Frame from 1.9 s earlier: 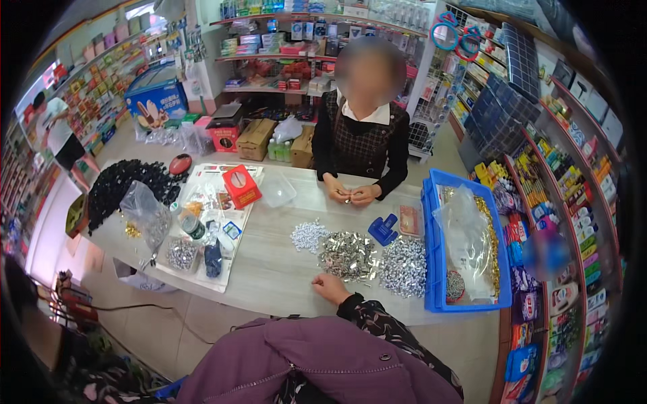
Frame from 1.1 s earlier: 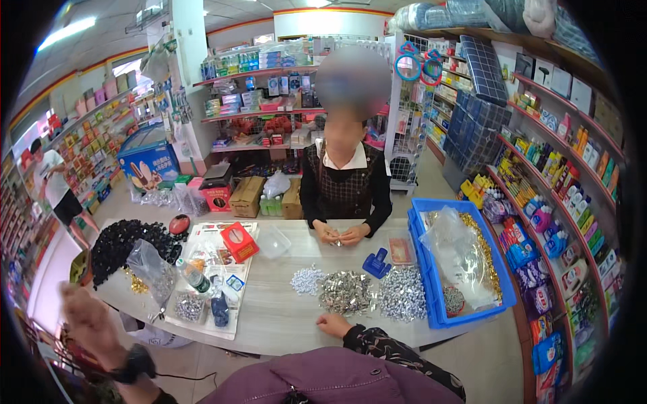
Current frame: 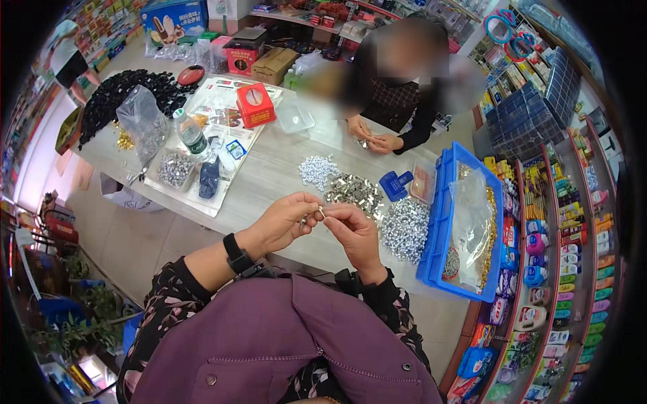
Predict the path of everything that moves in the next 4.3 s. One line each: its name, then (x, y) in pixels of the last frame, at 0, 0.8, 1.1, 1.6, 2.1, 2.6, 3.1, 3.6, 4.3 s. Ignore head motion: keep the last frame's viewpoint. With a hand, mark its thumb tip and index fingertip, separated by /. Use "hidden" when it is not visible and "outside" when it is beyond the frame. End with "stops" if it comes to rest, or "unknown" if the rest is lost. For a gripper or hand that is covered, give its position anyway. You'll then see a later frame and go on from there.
few metal clips with white caps: (304, 219) hidden hidden hidden hidden hidden hidden hidden (294, 204)
left hand: (316, 205)/(319, 204) (324, 211)/(322, 210) (324, 212)/(315, 212) (322, 215)/(313, 217) (311, 216)/(306, 218) (308, 205)/(306, 209) (306, 187)/(303, 185) (306, 191)/(302, 187) (310, 191)/(310, 195)
right hand: (328, 221)/(326, 216) (328, 221)/(329, 212) (320, 221)/(320, 217) (318, 223)/(317, 221) (309, 222)/(308, 223) (308, 214)/(309, 212) (333, 237)/(336, 234) (327, 232)/(331, 232) (324, 207)/(323, 203)

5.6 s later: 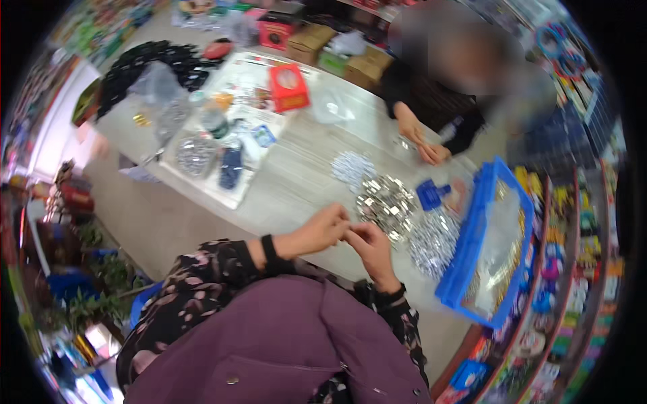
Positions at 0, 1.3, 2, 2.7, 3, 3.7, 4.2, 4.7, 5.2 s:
few metal clips with white caps: hidden hidden hidden hidden (309, 204) (331, 219) (325, 221) hidden hidden
left hand: (348, 224)/(345, 223) (336, 184)/(332, 177) (319, 179)/(319, 184) (250, 132)/(254, 127) (321, 191)/(324, 190) (344, 208)/(344, 207) (342, 207)/(340, 207) (345, 215)/(344, 214) (338, 216)/(336, 218)
right hand: (350, 233)/(349, 230) (357, 238)/(363, 235) (360, 237)/(364, 236) (365, 235)/(366, 232) (341, 228)/(341, 221) (355, 226)/(353, 223) (350, 223)/(348, 224) (350, 225)/(349, 219) (339, 230)/(338, 227)

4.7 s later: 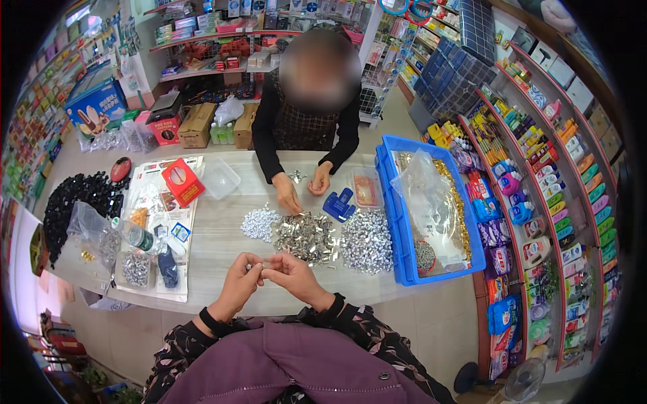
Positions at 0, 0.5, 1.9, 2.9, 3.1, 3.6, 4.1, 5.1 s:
left hand: (260, 265)/(260, 265) (257, 269)/(257, 270) (255, 273)/(256, 276) (226, 258)/(231, 257) (227, 261)/(229, 260) (234, 261)/(235, 265) (247, 268)/(250, 271) (208, 248)/(209, 247)
right hand: (267, 271)/(265, 266) (262, 279)/(262, 277) (259, 282)/(263, 282) (297, 276)/(298, 272) (293, 274)/(293, 269) (273, 273)/(276, 267) (271, 268)/(273, 267) (373, 352)/(371, 354)

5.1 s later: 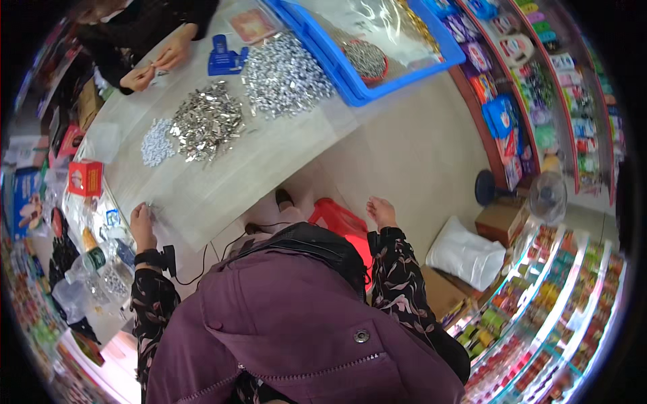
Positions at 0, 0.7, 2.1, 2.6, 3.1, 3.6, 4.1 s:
red plastic stool: (342, 224) (350, 243) (337, 238) (293, 211) stops
left hand: (144, 205)/(146, 202) (149, 238)/(155, 232) (183, 247)/(188, 241) (207, 257)/(209, 250) (237, 285)/(238, 277) (257, 270)/(252, 261) (245, 269)/(241, 266)
right hand: (371, 196)/(370, 198) (359, 253)/(360, 254) (355, 250)/(358, 252) (369, 208)/(363, 209) (373, 155)/(368, 152) (354, 162)/(348, 154) (378, 142)/(375, 133)

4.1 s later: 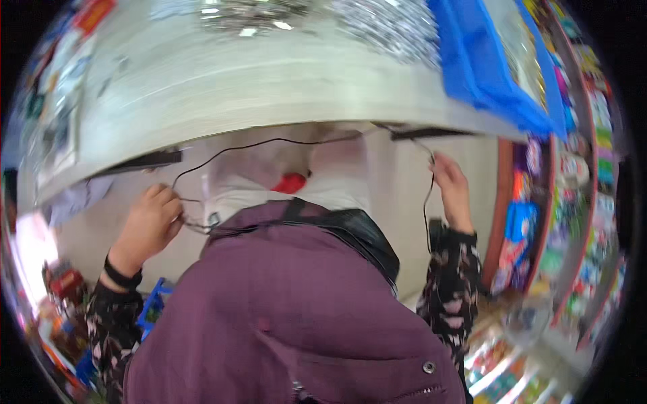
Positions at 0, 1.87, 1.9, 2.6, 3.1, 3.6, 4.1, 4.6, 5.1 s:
left hand: (178, 221)/(176, 214) (261, 218)/(268, 206) (262, 218)/(269, 205) (266, 225)/(278, 212) (204, 288)/(211, 270) (216, 280)/(215, 264) (283, 233)/(284, 223) (196, 200)/(200, 196) (153, 169)/(160, 165)
right hand: (437, 166)/(437, 154) (304, 205)/(297, 200) (305, 206)/(298, 201) (364, 240)/(359, 223) (347, 222)/(343, 202) (351, 230)/(345, 217) (389, 290)/(379, 278) (350, 175)/(342, 175) (299, 200)/(291, 191)

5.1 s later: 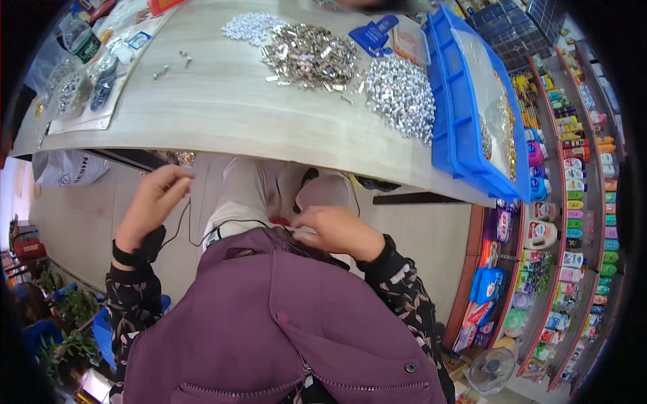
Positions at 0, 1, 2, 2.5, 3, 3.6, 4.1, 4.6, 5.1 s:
bunch of small white plastic caps: (252, 27) (252, 27) (264, 29) (240, 45) (231, 69) (231, 71) (231, 71) (242, 65) (238, 68)
left hand: (181, 176)/(186, 175) (251, 97)/(252, 92) (260, 35)/(259, 21) (236, 60)/(237, 52) (215, 90)/(207, 72) (182, 67)/(181, 55) (202, 46)/(203, 32) (232, 76)/(234, 60) (212, 112)/(209, 94)
right hand: (299, 236)/(293, 229) (348, 106)/(351, 105) (320, 90)/(311, 94) stops

